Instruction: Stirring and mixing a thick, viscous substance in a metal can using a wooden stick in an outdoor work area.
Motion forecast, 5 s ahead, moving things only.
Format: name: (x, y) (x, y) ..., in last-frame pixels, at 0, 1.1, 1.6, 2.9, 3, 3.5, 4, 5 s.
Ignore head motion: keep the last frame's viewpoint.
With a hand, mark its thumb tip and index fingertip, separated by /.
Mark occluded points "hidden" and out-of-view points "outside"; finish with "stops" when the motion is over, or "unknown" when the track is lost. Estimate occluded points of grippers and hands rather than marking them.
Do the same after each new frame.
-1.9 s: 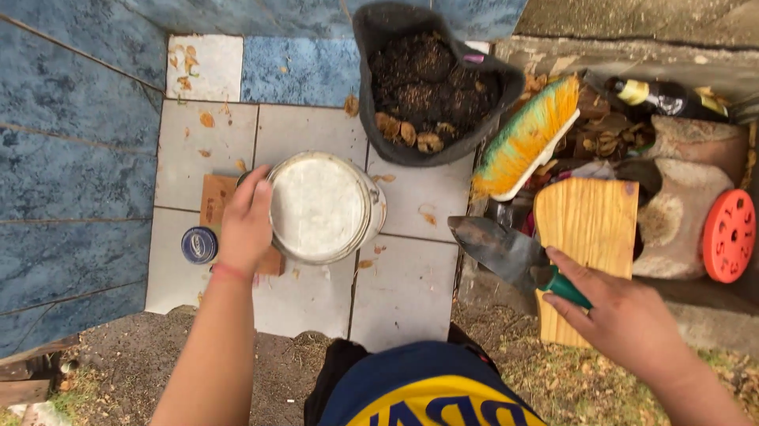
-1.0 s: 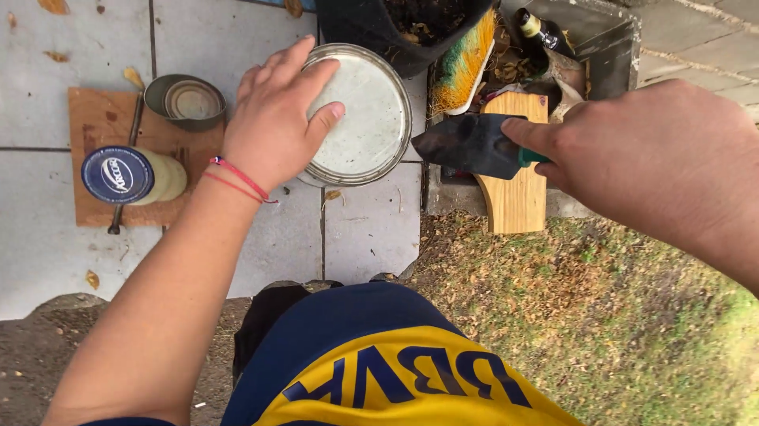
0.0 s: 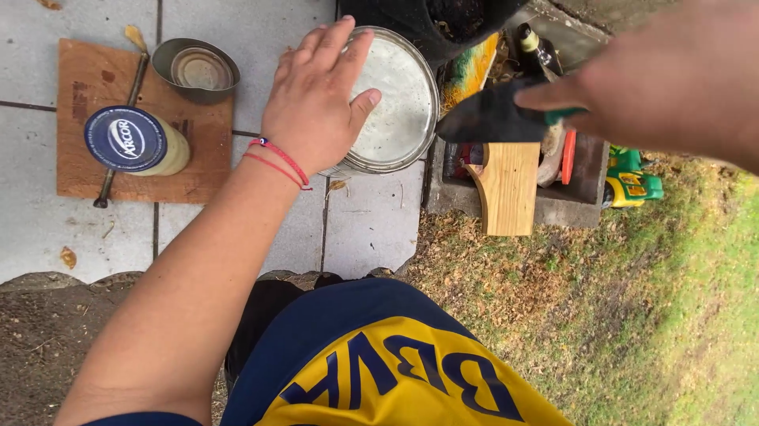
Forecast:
garden trowel with green handle: (512, 114) (460, 155) (423, 167) (538, 170) (540, 167) (497, 150) (510, 154) (443, 180)
left hand: (376, 96)/(366, 36) (383, 88)/(372, 33) (386, 81)/(372, 27) (438, 82)/(442, 71) (416, 84)/(419, 62) (388, 117)/(381, 66) (387, 117)/(376, 57) (410, 192)/(406, 189)
right hand: (581, 131)/(523, 102) (473, 179)/(476, 156) (428, 191)/(436, 165) (622, 192)/(553, 153) (629, 191)/(553, 150) (633, 168)/(582, 158) (544, 179)/(522, 147) (453, 211)/(458, 183)

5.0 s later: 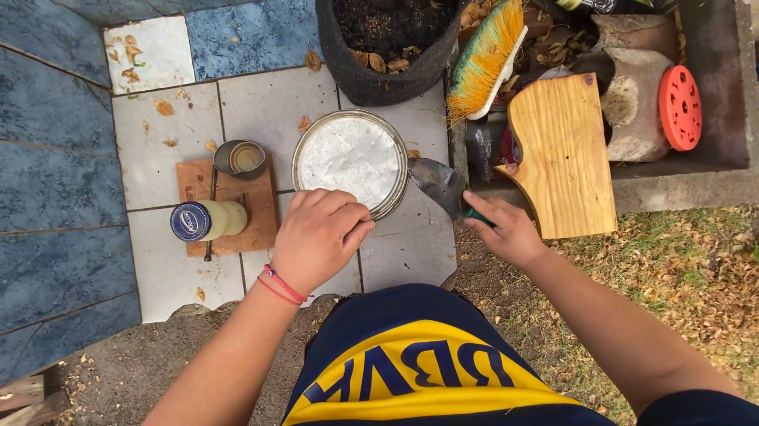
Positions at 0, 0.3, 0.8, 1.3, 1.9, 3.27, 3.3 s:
garden trowel with green handle: (451, 194) (496, 163) (422, 71) (373, 78) (370, 136) (434, 126) (433, 126)
right hand: (471, 223)/(466, 194) (538, 181)/(515, 156) (515, 28)/(439, 48) (448, 27)/(395, 48) (369, 155)/(385, 138) (451, 130)/(442, 136) (451, 129)/(442, 138)

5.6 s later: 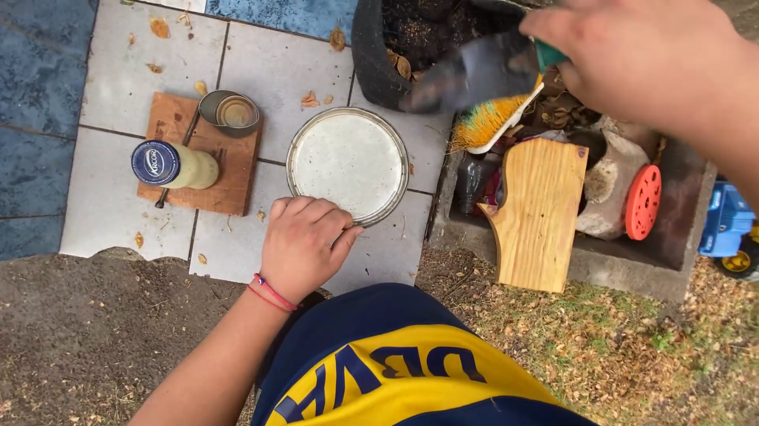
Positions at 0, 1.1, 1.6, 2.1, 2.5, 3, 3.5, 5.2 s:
round metal can lid: (347, 166) (347, 166) (347, 166) (347, 166) (350, 149) (341, 113) (278, 62) (180, 48)
garden trowel with green handle: (498, 67) (355, 141) (306, 156) (444, 135) (458, 144) (489, 143) (568, 166) (582, 218)
left hand: (360, 227)/(349, 226) (364, 222)/(345, 224) (365, 223)/(348, 223) (353, 214)/(338, 220) (355, 206)/(347, 202) (296, 135)/(292, 150) (182, 44)/(195, 57) (123, 100)/(128, 109)
right hand: (579, 64)/(549, 40) (490, 95)/(474, 91) (429, 142)/(443, 116) (515, 126)/(484, 107) (483, 157)/(475, 132) (481, 155)/(469, 116) (538, 183)/(540, 142) (544, 256)/(593, 236)

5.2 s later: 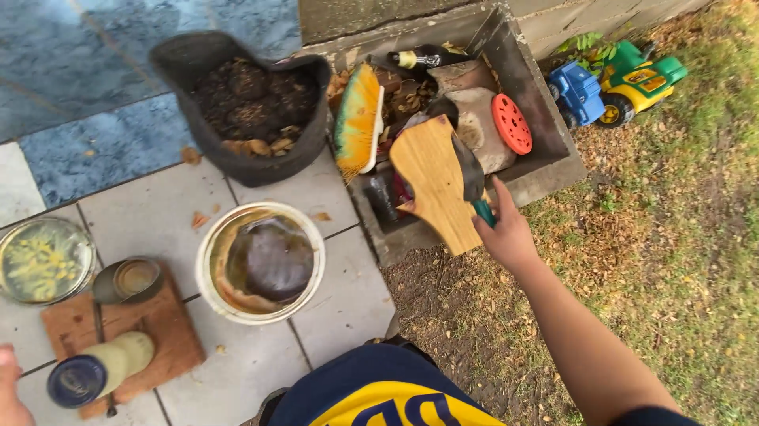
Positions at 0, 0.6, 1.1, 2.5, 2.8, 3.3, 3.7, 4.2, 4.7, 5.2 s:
white metal paint can: (261, 263) (261, 263) (268, 256) (256, 282) (256, 282) (256, 282) (256, 282) (258, 282) (257, 287) (205, 304)
garden trowel with green handle: (472, 181) (472, 126) (437, 198) stops
light wooden board with curved edge: (435, 181) (435, 181) (435, 181) (435, 181) (446, 184) (452, 212) (433, 241) (421, 245) (405, 255) (347, 244)
left hand: (10, 348)/(22, 352) (250, 332)/(210, 306) (245, 326)/(206, 274) (208, 359)/(187, 328) (181, 304)/(207, 309) (257, 360)/(254, 353) (260, 351)/(249, 339) (268, 351)/(245, 337) (252, 264)/(253, 282) (187, 288)/(182, 323)
right hand: (475, 219)/(497, 179) (481, 157)/(486, 125) (317, 221)/(302, 210) (462, 264)/(446, 274) (467, 236)/(455, 241) (484, 269)/(479, 270) (476, 282)/(469, 281) (468, 288)/(460, 283) (460, 281)/(453, 284) (400, 262)/(404, 270)

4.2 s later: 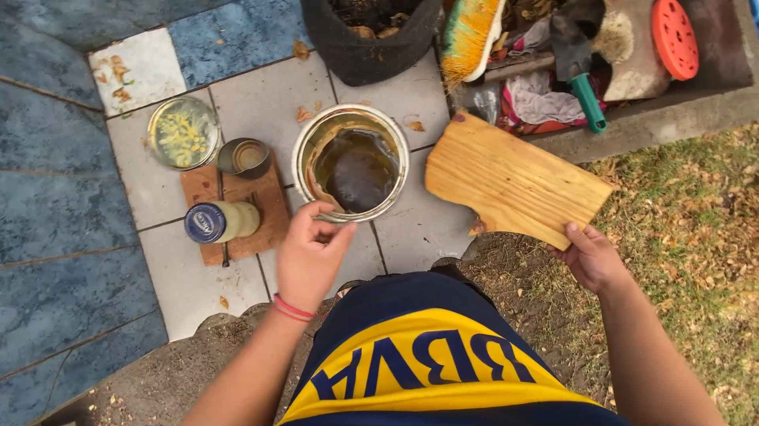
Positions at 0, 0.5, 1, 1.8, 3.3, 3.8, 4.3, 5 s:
white metal paint can: (351, 163) (353, 157) (309, 145) (325, 171) (338, 184) stops
light wooden board with curved edge: (516, 180) (498, 190) (435, 173) (317, 204) stops
thin dark stirring rod: (222, 215) (222, 215) (222, 215) (222, 215) (222, 215) (198, 208) (309, 322) (370, 170)
left hand: (353, 228)/(334, 211) (353, 125)/(351, 143) (298, 113)/(291, 146) (327, 162)/(341, 174) (202, 249)/(203, 241) (198, 246)/(197, 251) (329, 342)/(332, 356) (279, 360)/(281, 368)
right hand: (567, 225)/(558, 220) (560, 214)/(549, 218) (495, 178)/(497, 190) (444, 180)/(461, 173) unknown

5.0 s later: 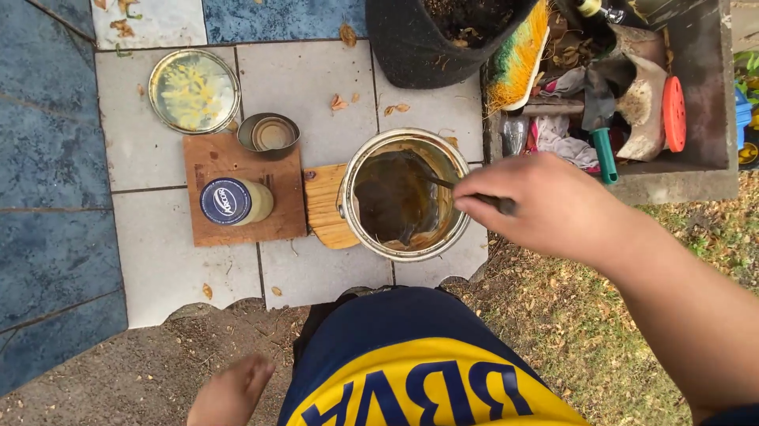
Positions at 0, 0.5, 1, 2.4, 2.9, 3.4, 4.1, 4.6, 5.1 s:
thin dark stirring rod: (457, 188) (427, 176) (435, 187) (433, 200) (458, 179) (429, 162) (412, 206) (462, 170) (416, 206)
left hand: (271, 368)/(269, 377) (225, 404)/(227, 402) (234, 395)/(239, 391) (231, 408)/(232, 402) (230, 414)/(234, 411) (238, 421)/(241, 418) (235, 417)/(236, 412) (237, 420)/(239, 416) (237, 414)/(241, 409)
right hand: (461, 207)/(447, 204) (417, 173)/(411, 177) (431, 187)/(418, 191) (435, 186)/(429, 214) (459, 154)/(458, 185) (439, 140)/(430, 173) (399, 201)/(415, 219) (461, 141)/(468, 177) (407, 198)/(422, 214)

